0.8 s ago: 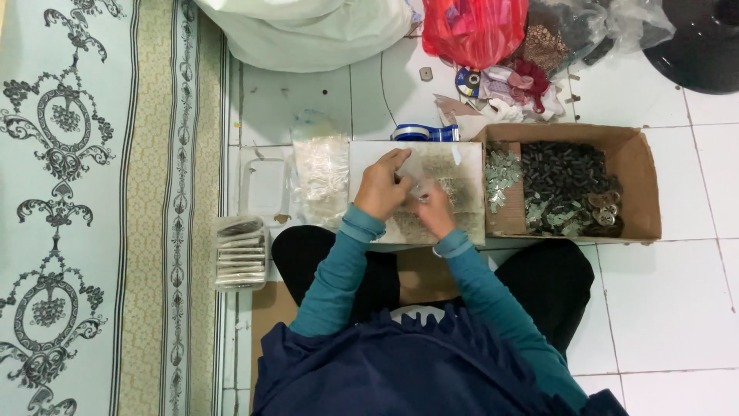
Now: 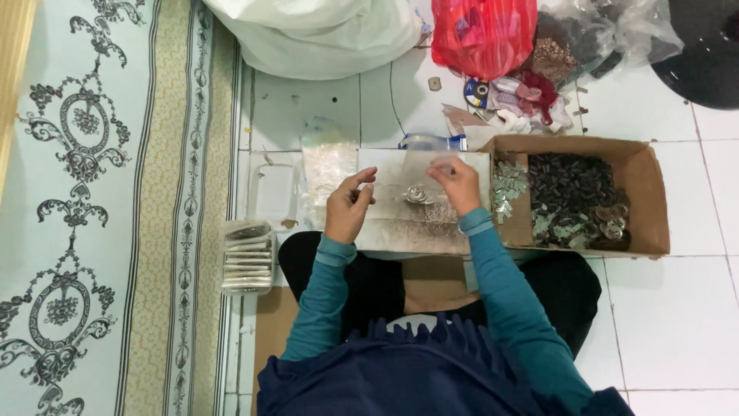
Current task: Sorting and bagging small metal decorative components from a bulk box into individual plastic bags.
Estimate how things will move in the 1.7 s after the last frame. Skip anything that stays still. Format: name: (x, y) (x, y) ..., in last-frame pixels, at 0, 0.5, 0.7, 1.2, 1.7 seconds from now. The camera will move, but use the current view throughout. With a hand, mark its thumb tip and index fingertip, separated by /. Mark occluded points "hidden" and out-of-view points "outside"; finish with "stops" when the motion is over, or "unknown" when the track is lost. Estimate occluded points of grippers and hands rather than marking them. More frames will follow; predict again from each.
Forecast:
clear plastic bag with small metal pieces: (423, 176) (417, 231) (415, 233) (423, 240) (415, 232)
left hand: (368, 186)/(373, 167) (366, 195)/(370, 179) (388, 202)/(395, 189) (415, 229)/(423, 219) (392, 233)/(403, 223)
right hand: (426, 169)/(435, 171) (420, 240)/(427, 236) (420, 246)/(426, 240) (429, 255)/(432, 252) (436, 231)/(435, 228)

